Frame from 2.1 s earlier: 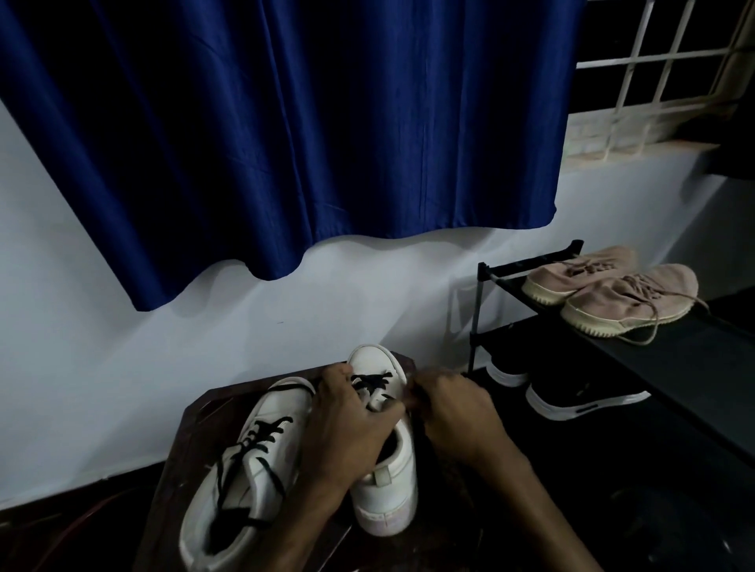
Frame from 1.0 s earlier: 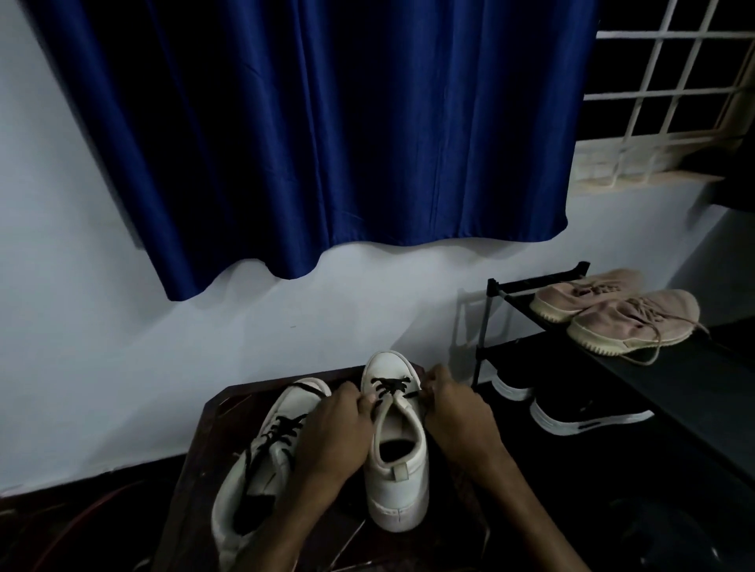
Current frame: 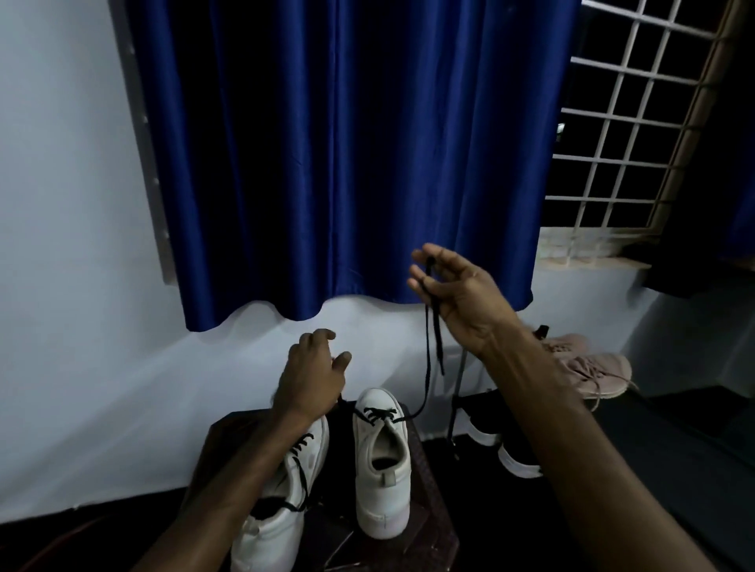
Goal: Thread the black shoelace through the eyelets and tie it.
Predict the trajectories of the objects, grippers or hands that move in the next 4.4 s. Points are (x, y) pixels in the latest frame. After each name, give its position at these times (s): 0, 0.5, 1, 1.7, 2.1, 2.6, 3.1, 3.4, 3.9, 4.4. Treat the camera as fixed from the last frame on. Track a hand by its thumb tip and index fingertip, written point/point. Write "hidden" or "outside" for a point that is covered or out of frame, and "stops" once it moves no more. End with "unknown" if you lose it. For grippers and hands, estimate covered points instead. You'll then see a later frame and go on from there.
white sneaker: (382, 463) (382, 463) (382, 463) (383, 459) (387, 458) (394, 460) (397, 457) (398, 448) (393, 445) (392, 446)
black shoelace: (425, 360) (424, 342) (397, 397) (386, 408) (380, 413) (373, 414) (374, 412) (375, 404) (375, 404) (356, 395)
left hand: (344, 351)/(336, 338) (387, 352)/(403, 357) (389, 368)/(385, 352) (373, 417)/(371, 423) (358, 422)/(367, 428) (372, 415)/(374, 424) (374, 415)/(377, 420) (377, 409)/(380, 413) (372, 417)/(373, 418) (306, 362)/(309, 358)
right hand: (423, 286)/(422, 249) (422, 309)/(424, 284) (389, 364)/(381, 381) (392, 397)/(390, 404) (378, 420)/(378, 418) (375, 414)/(377, 406) (384, 416)/(384, 414) (385, 410)/(389, 410) (377, 411)/(385, 411) (414, 435)/(411, 406)

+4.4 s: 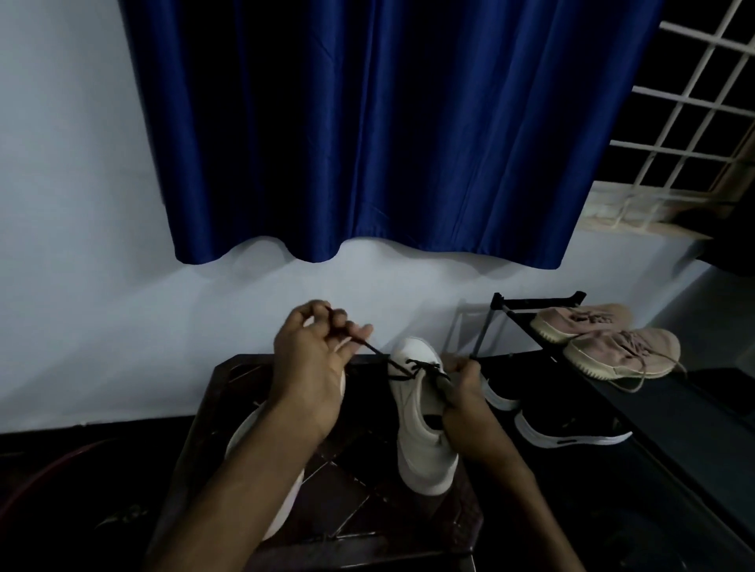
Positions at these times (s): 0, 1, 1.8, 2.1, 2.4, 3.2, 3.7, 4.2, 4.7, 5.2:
white sneaker: (422, 418) (428, 424) (427, 433) (427, 433) (427, 433) (427, 433) (427, 433) (427, 433) (427, 433) (434, 437)
black shoelace: (387, 359) (349, 351) (384, 396) (391, 392) (389, 392) (418, 360) (394, 318) (412, 376) (417, 377) (433, 379)
left hand: (327, 313)/(333, 309) (269, 231)/(252, 287) (324, 330)/(291, 378) (331, 342)/(297, 389) (342, 351)/(309, 397) (366, 303)/(350, 262) (344, 313)/(351, 315) (391, 312)/(395, 334) (405, 325)/(408, 335) (444, 377)/(441, 377)
right hand: (441, 403)/(441, 372) (449, 399)/(448, 388) (367, 352)/(367, 362) (349, 376)/(370, 362) (360, 359)/(372, 373) (368, 292)/(358, 295) (415, 306)/(401, 307) (399, 324)/(403, 317) (402, 329)/(416, 321) (449, 383)/(454, 392)

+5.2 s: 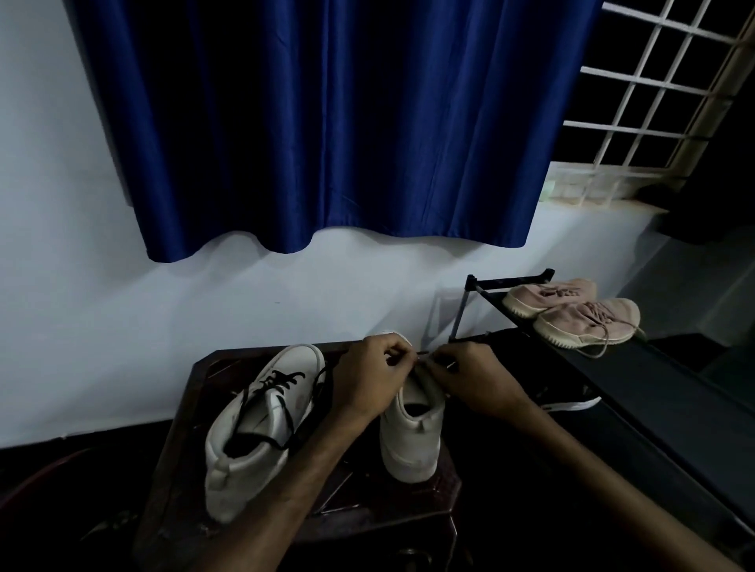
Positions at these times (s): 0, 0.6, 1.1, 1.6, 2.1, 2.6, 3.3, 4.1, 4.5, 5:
black shoelace: (407, 357) (421, 364) (424, 366) (425, 365) (416, 363) (418, 362) (399, 363) stops
left hand: (417, 354)/(414, 355) (424, 362)/(419, 358) (425, 364)/(420, 360) (425, 356)/(419, 352) (428, 367)/(420, 362) (421, 362)/(423, 357) (413, 389)/(387, 367) (394, 392)/(383, 377) (387, 389)/(382, 379) (393, 381)/(382, 378)
right hand: (423, 361)/(428, 369) (432, 364)/(427, 369) (430, 364)/(429, 369) (427, 362)/(426, 365) (434, 362)/(428, 362) (430, 365)/(426, 369) (425, 363)/(426, 371) (432, 354)/(436, 358) (459, 406)/(463, 408) (442, 403)/(445, 409)

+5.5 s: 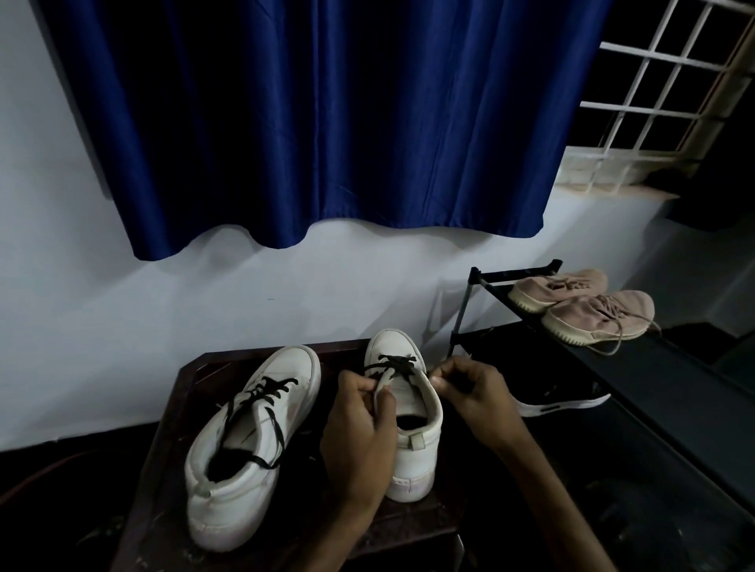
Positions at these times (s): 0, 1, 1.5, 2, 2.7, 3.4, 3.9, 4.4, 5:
white sneaker: (408, 416) (408, 414) (429, 444) stops
black shoelace: (399, 366) (396, 366) (396, 367) (383, 329) (443, 116) (443, 144) (436, 142) (443, 131) (448, 142)
left hand: (384, 387)/(376, 391) (374, 381)/(375, 377) (355, 370)/(358, 386) (344, 178)/(345, 207) outside outside outside outside outside
right hand: (427, 383)/(429, 386) (428, 383)/(434, 391) (435, 382)/(438, 383) (469, 144)/(478, 207) outside outside outside outside outside

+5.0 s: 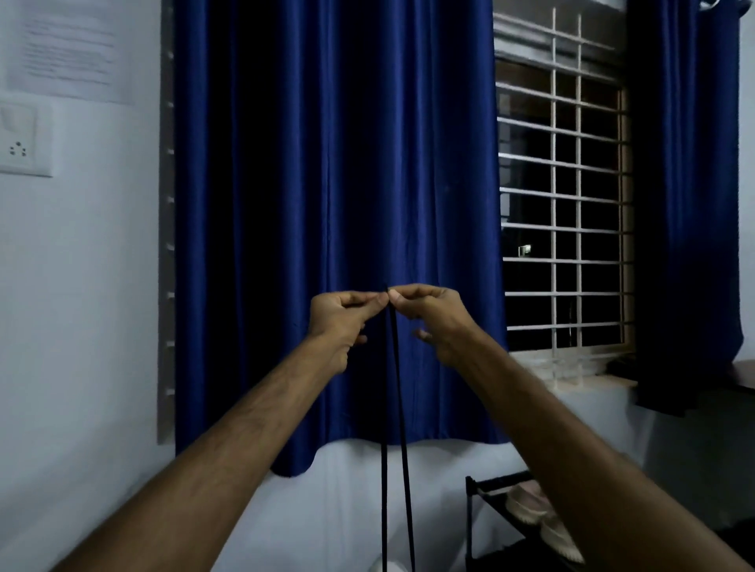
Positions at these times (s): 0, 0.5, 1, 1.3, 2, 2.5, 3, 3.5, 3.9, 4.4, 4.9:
white sneaker: (389, 566) (389, 566) (389, 566) (389, 566) (389, 566) (389, 566) (389, 566) (389, 566) (389, 566) (389, 566) outside
black shoelace: (393, 425) (396, 451) (383, 470) (378, 491) (393, 528) (394, 558) (405, 560) (404, 546) (405, 546) stops
left hand: (387, 292)/(383, 295) (397, 300)/(376, 303) (392, 370)/(407, 390) (398, 377)/(403, 405) (397, 464)/(406, 488) (389, 502)/(409, 508) (404, 528)/(419, 557) (398, 518)/(420, 548) (399, 527)/(417, 549) (392, 513)/(391, 523) outside
right hand: (391, 296)/(386, 294) (390, 308)/(379, 300) (426, 336)/(418, 339) (423, 371)/(419, 367) (397, 409)/(390, 427) (401, 464)/(395, 487) (434, 492)/(437, 516) (430, 496)/(436, 530) (416, 501)/(427, 525) (409, 527)/(401, 554) (420, 529)/(413, 541)

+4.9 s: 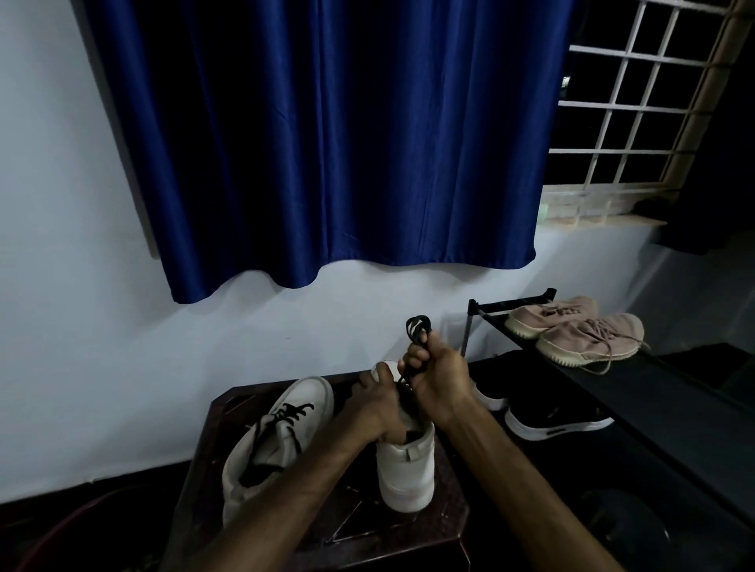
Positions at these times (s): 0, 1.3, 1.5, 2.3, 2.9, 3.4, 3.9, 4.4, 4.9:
white sneaker: (406, 446) (405, 435) (405, 436) (390, 418) (390, 418) (361, 423) (358, 419) (355, 403) (444, 306)
white sneaker: (274, 446) (274, 446) (274, 446) (261, 464) (254, 471) (257, 483) (292, 411) (302, 387) (384, 278)
black shoelace: (415, 348) (398, 388) (400, 387) (390, 394) (390, 394) (358, 402) (357, 397) (355, 395) (447, 298)
left hand: (401, 430)/(385, 380) (390, 393)/(390, 389) (397, 395)/(393, 387) (255, 446)/(248, 442) (270, 446)/(269, 427) (332, 480)/(303, 451) (332, 473)/(316, 435) (316, 501)/(311, 463) (358, 408)/(374, 379)
right hand: (429, 331)/(421, 340) (425, 410)/(420, 422) (426, 426)/(425, 434) (296, 452)/(326, 454) (297, 440)/(287, 436) (340, 457)/(354, 447) (343, 469)/(345, 444) (343, 472)/(348, 472) (423, 383)/(420, 366)

